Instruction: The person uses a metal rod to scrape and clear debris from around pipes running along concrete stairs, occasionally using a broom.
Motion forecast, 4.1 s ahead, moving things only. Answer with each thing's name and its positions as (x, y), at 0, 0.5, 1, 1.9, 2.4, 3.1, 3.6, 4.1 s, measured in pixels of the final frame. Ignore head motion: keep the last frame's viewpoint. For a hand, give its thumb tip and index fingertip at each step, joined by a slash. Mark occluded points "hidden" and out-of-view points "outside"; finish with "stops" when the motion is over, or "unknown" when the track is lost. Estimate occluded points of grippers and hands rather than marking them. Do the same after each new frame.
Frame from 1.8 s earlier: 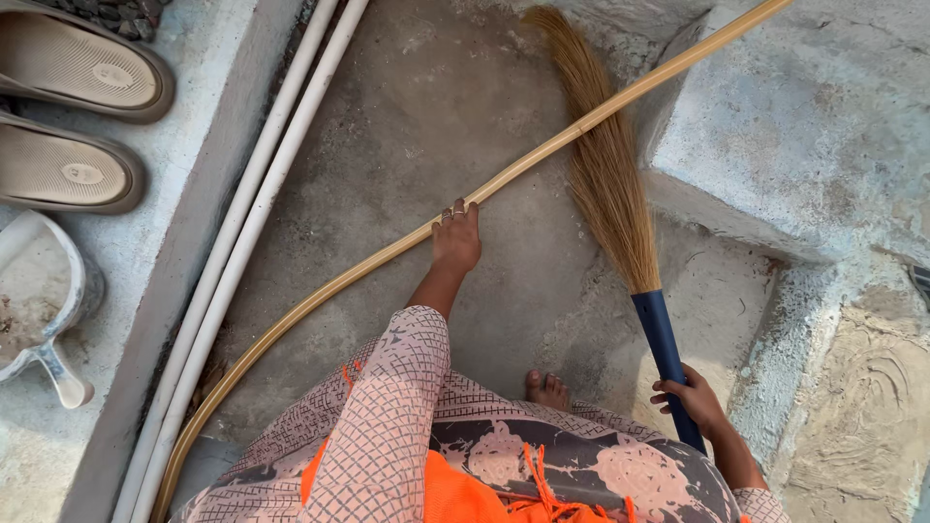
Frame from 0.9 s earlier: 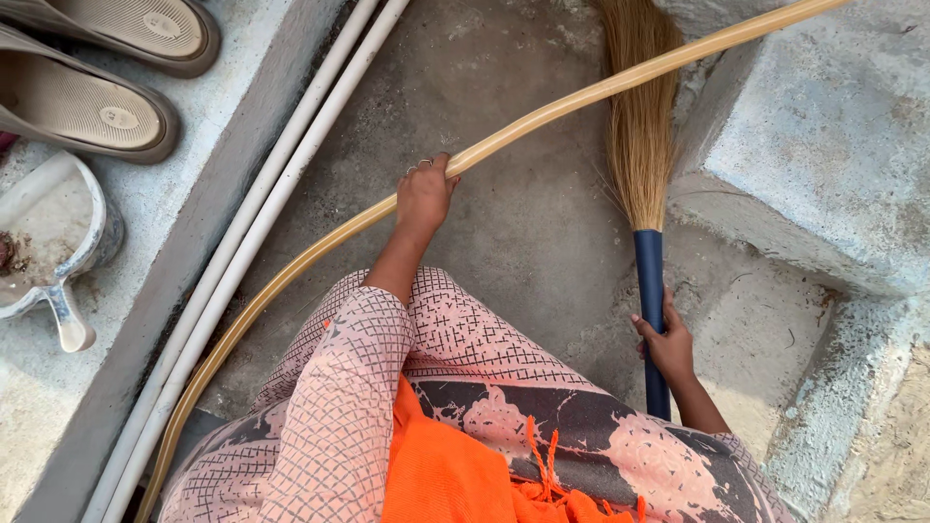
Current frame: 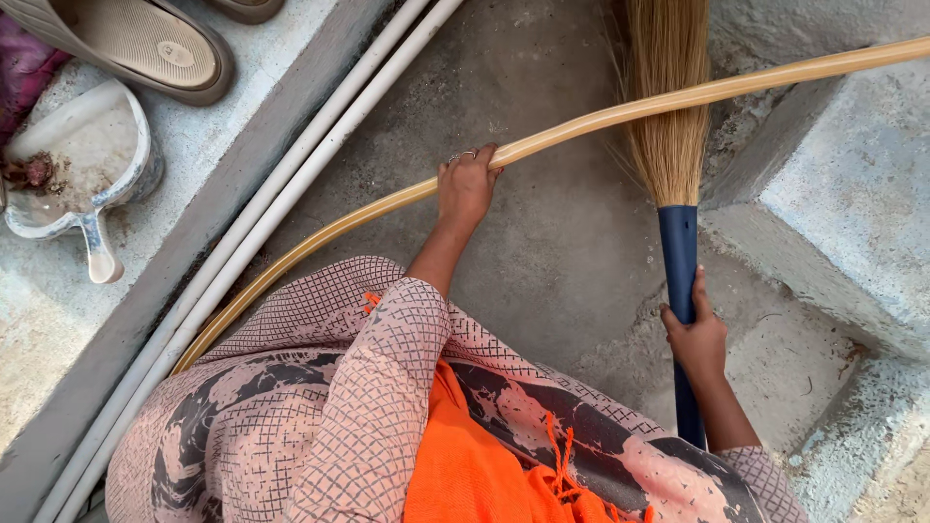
grass broom with blue handle: (677, 211) (633, 275) (616, 270) (626, 216) (600, 257) (646, 260) (604, 224) (603, 177)
yellow hose: (506, 154) (491, 149) (463, 110) (469, 124) (466, 137) (462, 131) (456, 106) (469, 131)
left hand: (499, 169)/(493, 148) (481, 166)/(477, 145) (432, 125)/(445, 99) (454, 142)/(444, 128) (456, 153)/(446, 137) (437, 144)/(430, 137) (429, 124)/(421, 111) (443, 153)/(433, 137)
right hand: (665, 311)/(704, 271) (641, 383)/(675, 338) (635, 376)/(659, 328) (628, 305)/(657, 255) (605, 365)/(630, 313) (657, 378)/(685, 319) (620, 332)/(643, 271) (591, 243)/(627, 186)

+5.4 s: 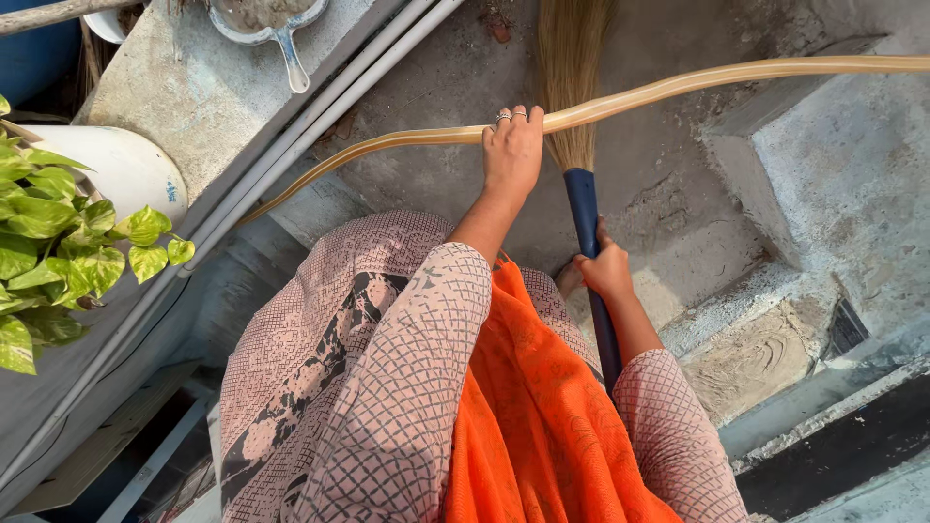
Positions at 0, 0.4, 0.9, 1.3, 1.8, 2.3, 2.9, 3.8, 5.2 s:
grass broom with blue handle: (580, 177) (563, 218) (501, 239) (654, 245) (632, 187) (751, 185) (697, 242) (587, 299) (764, 279)
yellow hose: (555, 121) (546, 119) (548, 124) (553, 111) (569, 89) (575, 93) (556, 34) (556, 48) outside
left hand: (527, 132)/(531, 122) (524, 130)/(525, 120) (526, 138)/(528, 113) (521, 138)/(531, 101) (527, 125)/(532, 99) (533, 112)/(541, 105) (522, 69)/(531, 63) (520, 98)/(538, 54) (629, 217)/(637, 163)
right hand: (581, 260)/(603, 218) (583, 320)/(601, 268) (521, 314)/(535, 267) (654, 344)/(682, 299) (639, 298)/(654, 261) (715, 231)/(726, 213) (683, 342)/(709, 297) (610, 399)/(620, 357) (737, 341)/(761, 296)

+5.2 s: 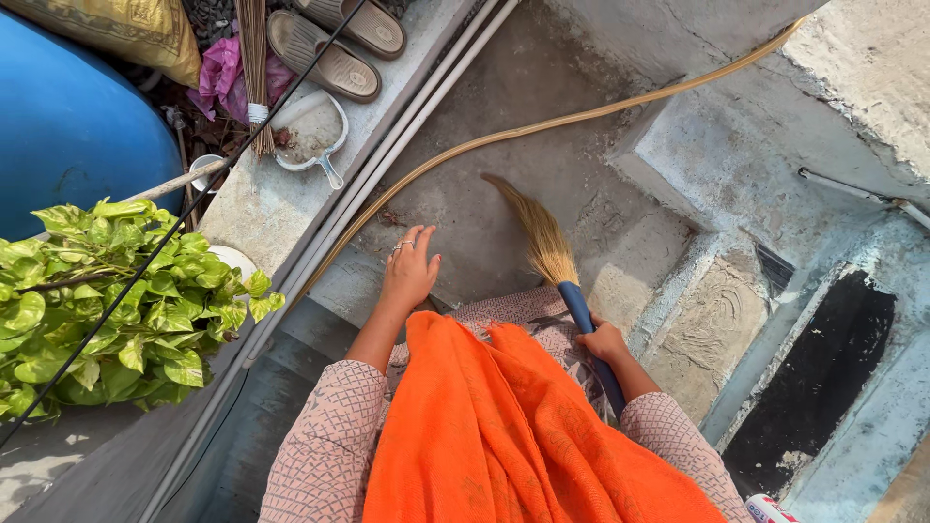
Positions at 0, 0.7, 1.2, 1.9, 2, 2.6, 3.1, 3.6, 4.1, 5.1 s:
grass broom with blue handle: (568, 286) (620, 231) (713, 155) (888, 78) (895, 61) (925, 17) outside stops
left hand: (436, 256)/(429, 226) (550, 169)/(548, 141) (597, 83)/(595, 51) (745, 29)/(761, 7) (772, 19)/outside outside outside outside (515, 111)/(498, 78) (460, 334)/(433, 352)
right hand: (578, 337)/(590, 304) (662, 254)/(653, 211) (688, 135)/(682, 115) (832, 30)/(832, 32) (842, 27)/(843, 30) outside (912, 6)/(916, 3) (816, 17)/(810, 15) (609, 54)/(599, 51) (406, 262)/(405, 268)

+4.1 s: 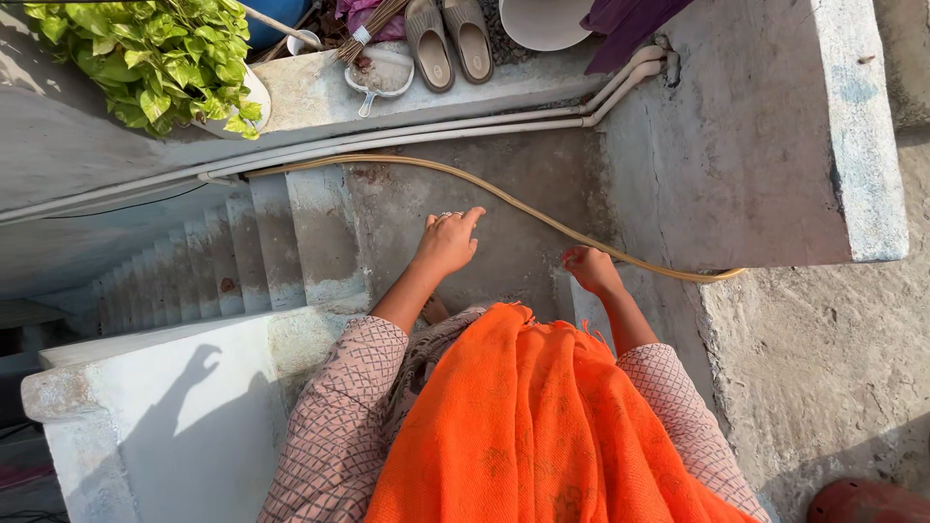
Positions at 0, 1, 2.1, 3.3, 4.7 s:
thin metal rod: outside outside outside outside (229, 459)
left hand: (472, 243)/(478, 214) (296, 355)/(262, 350) outside outside (240, 458)/(233, 462)
right hand: (569, 265)/(567, 257) (317, 268)/(313, 272) outside outside (233, 456)/(234, 459)

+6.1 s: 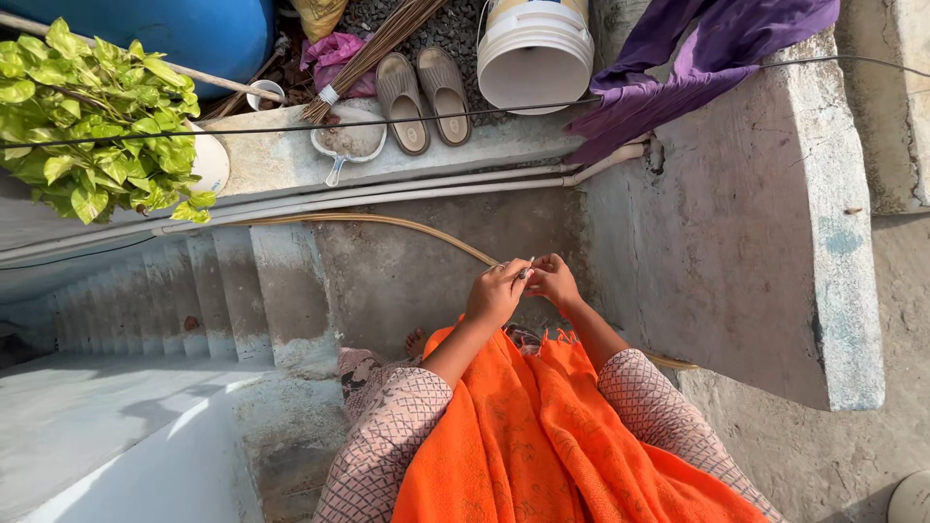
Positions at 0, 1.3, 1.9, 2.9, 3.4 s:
thin metal rod: (525, 272) (498, 179) (504, 178) stops
left hand: (527, 277)/(527, 269) (496, 184)/(497, 176) (496, 191)/(496, 184) (498, 183)/(498, 177) (500, 183)/(500, 176)
right hand: (534, 260)/(531, 264) (523, 168)/(524, 167) (513, 178)/(512, 176) (525, 171)/(526, 170) (527, 173)/(527, 171)

